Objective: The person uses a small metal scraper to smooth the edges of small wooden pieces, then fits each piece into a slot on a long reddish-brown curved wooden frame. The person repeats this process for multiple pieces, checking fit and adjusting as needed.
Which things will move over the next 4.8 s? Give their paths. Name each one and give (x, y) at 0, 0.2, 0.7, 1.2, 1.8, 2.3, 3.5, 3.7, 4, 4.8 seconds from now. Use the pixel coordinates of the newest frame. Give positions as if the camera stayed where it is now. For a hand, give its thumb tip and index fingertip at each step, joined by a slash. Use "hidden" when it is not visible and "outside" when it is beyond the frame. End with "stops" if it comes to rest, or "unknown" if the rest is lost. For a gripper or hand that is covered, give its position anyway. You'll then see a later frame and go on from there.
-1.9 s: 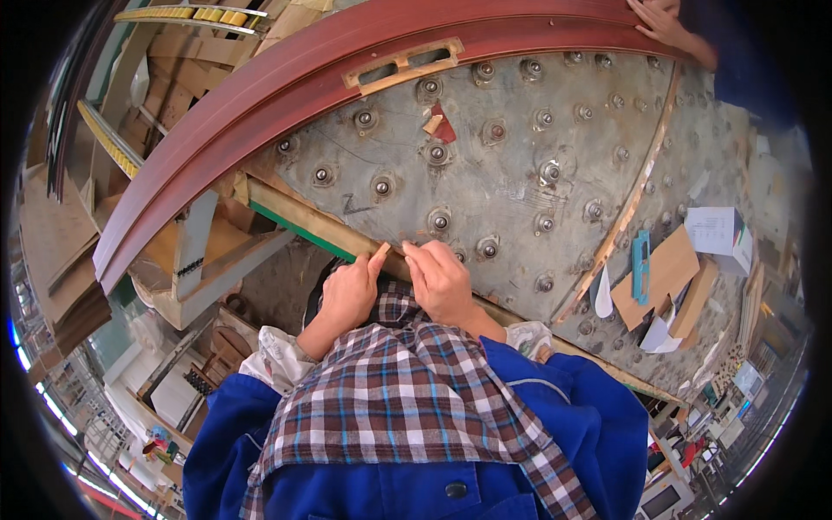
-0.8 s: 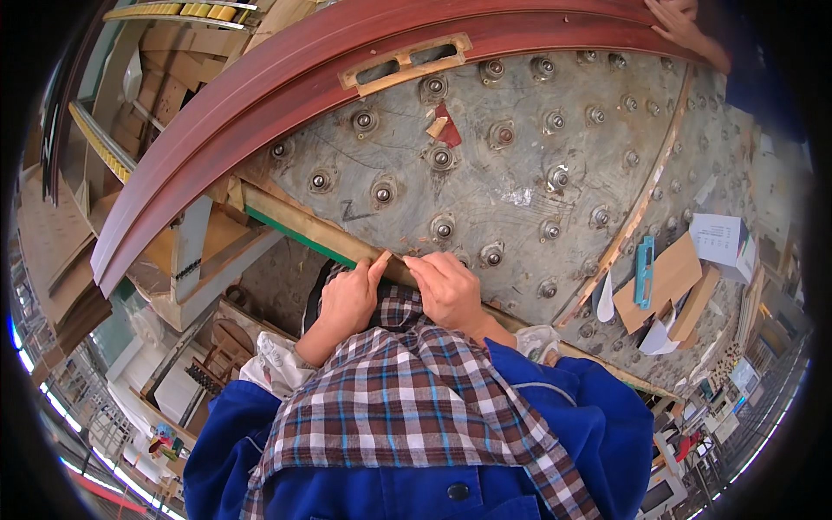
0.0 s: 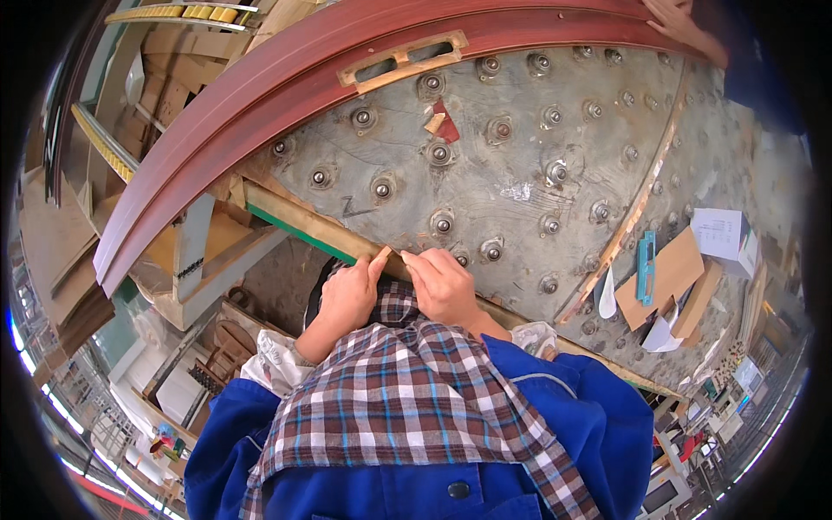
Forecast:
small metal scraper with white-wrapped handle: (400, 256) (402, 256) (404, 248) (402, 255) (398, 249) (455, 308) (494, 310) (430, 385) (433, 392) (491, 363)
small wooden strip with reddish-brown face: (382, 256) (383, 254) (385, 254) (385, 255) (374, 270) (388, 315) (407, 376) (406, 360) (410, 369) (421, 374)
left hand: (380, 259)/(367, 271) (380, 260)/(368, 269) (380, 260)/(370, 266) (380, 260)/(369, 265) (373, 271)/(369, 290) (367, 323)/(390, 345) (396, 397)/(397, 385) (396, 370)/(401, 375) (401, 388)/(408, 383) (410, 386)/(403, 388)
right hand: (416, 267)/(412, 253) (415, 268)/(410, 253) (414, 261)/(409, 242) (416, 266)/(410, 252) (409, 256)/(405, 242) (450, 315)/(452, 302) (470, 332)/(487, 313) (438, 400)/(457, 362) (432, 410)/(455, 370) (476, 373)/(476, 353)

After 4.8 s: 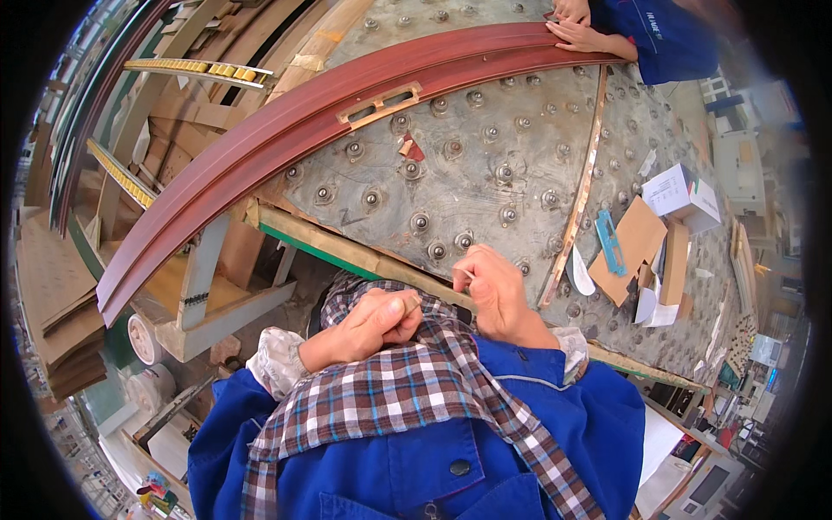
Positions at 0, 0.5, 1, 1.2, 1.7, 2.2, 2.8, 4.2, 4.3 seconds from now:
small metal scraper with white-wrapped handle: (468, 279) (435, 284) (434, 296) (434, 295) (436, 295) (438, 301) (440, 293) (433, 304) (433, 302)
small wooden strip with reddish-brown face: (412, 303) (404, 307) (413, 312) (418, 310) (419, 310) (419, 318) (421, 320) (421, 327) (421, 327)
left hand: (402, 301)/(399, 333) (401, 282)/(408, 324) (406, 300)/(408, 334) (409, 303)/(410, 335) (414, 306)/(406, 338) (414, 310)/(411, 338) (412, 303)/(415, 336) (415, 310)/(427, 333) (417, 309)/(428, 332)
right hand: (456, 282)/(455, 281) (417, 312)/(437, 288) (410, 326)/(443, 300) (411, 328)/(441, 297) (413, 327)/(447, 299) (416, 330)/(451, 310) (426, 342)/(459, 300) (420, 346)/(455, 300) (418, 346)/(453, 300)

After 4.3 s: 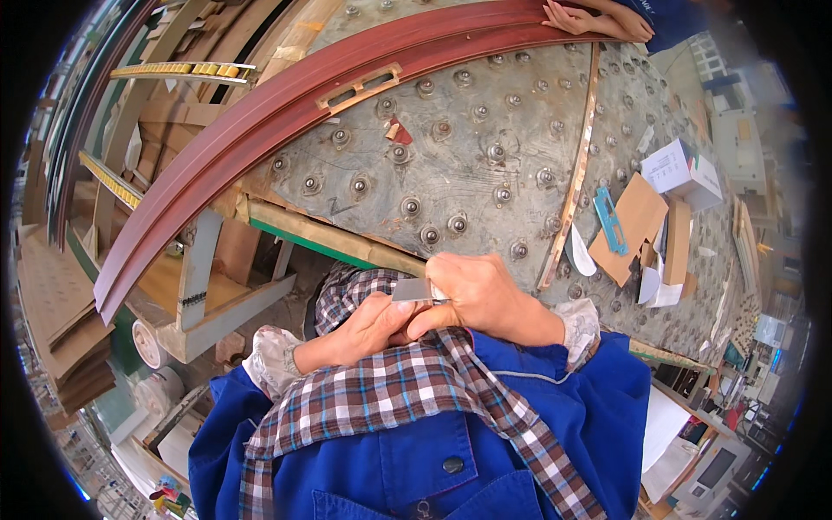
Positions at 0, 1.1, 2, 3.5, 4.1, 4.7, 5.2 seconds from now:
small metal scraper with white-wrapped handle: (424, 290) (432, 298) (463, 224) (449, 271) (493, 284) (492, 262) (460, 211)
small wooden strip with reddish-brown face: (413, 316) (413, 322) (400, 267) (416, 300) (411, 289) (411, 285) (394, 238)
left hand: (407, 298)/(422, 321) (399, 289)/(412, 319) (398, 251)/(415, 273) (416, 278)/(433, 308) (407, 268)/(421, 302) (405, 261)/(424, 289) (398, 244)/(398, 256)
right hand: (410, 336)/(445, 287) (417, 341)/(453, 300) (437, 231)/(433, 243) (425, 306)/(444, 275) (469, 330)/(481, 290) (449, 251)/(451, 248) (441, 204)/(440, 169)

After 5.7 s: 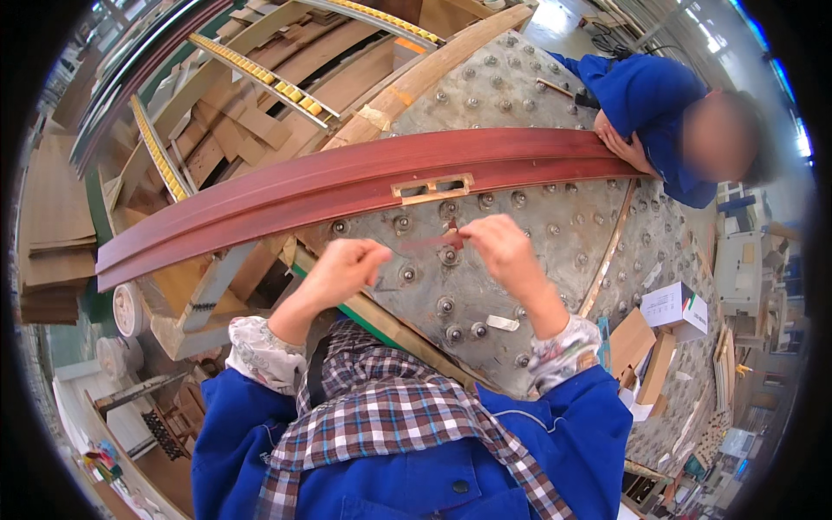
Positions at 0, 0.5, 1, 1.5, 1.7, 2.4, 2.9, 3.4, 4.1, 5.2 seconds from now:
small wooden strip with reddish-brown face: (426, 243) (426, 197) (430, 199) (428, 198) (429, 197) (434, 197) (435, 199) (433, 198) (451, 197) (445, 195)
left hand: (387, 253)/(385, 267) (397, 211)/(397, 189) (406, 213)/(404, 195) (407, 211)/(406, 197) (406, 211)/(406, 198) (406, 211)/(405, 196) (407, 213)/(406, 197) (409, 215)/(404, 198) (444, 205)/(450, 193) (437, 208)/(446, 195)
right hand: (479, 244)/(471, 233) (467, 196)/(464, 185) (465, 199)/(463, 190) (465, 196)/(461, 189) (466, 197)/(462, 189) (464, 202)/(468, 190) (468, 199)/(470, 187) (466, 199)/(467, 188) (461, 203)/(458, 213) (456, 194)/(449, 211)

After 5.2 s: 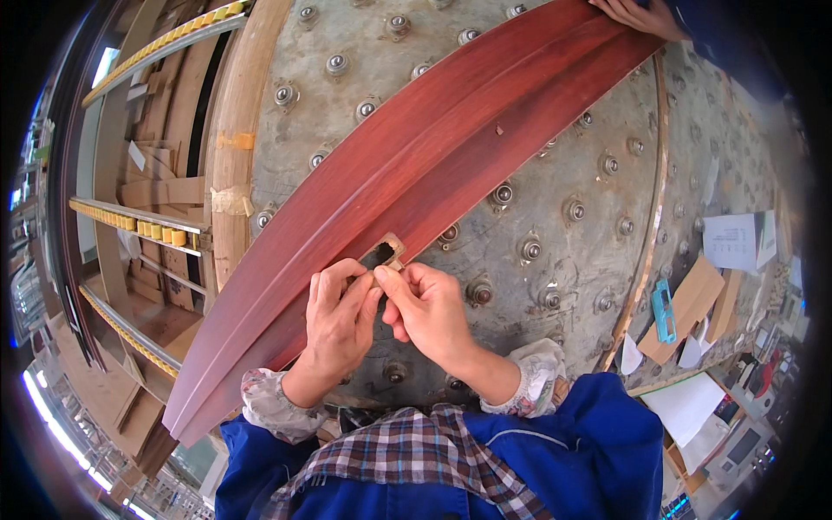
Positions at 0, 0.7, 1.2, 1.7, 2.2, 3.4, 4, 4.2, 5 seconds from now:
small metal scraper with white-wrapped handle: (523, 356) (523, 356) (523, 356) (522, 348) (440, 399) (416, 398) (414, 397) (404, 390) (416, 399)
small wooden strip with reddish-brown face: (372, 276) (364, 282) (377, 255) (386, 286) (404, 401) (401, 388) stops
left hand: (374, 293)/(374, 274) (350, 278)/(351, 267) (373, 261)/(365, 250) (387, 299)/(388, 283) (399, 404)/(408, 407) (405, 392)/(388, 401) stops
right hand: (385, 272)/(389, 301) (381, 302)/(376, 306) (531, 381)/(543, 372) (533, 356)/(537, 348) (447, 414)/(454, 401) (431, 405)/(424, 400) (432, 407)/(422, 399) (422, 406)/(411, 394) (432, 407)/(423, 399)

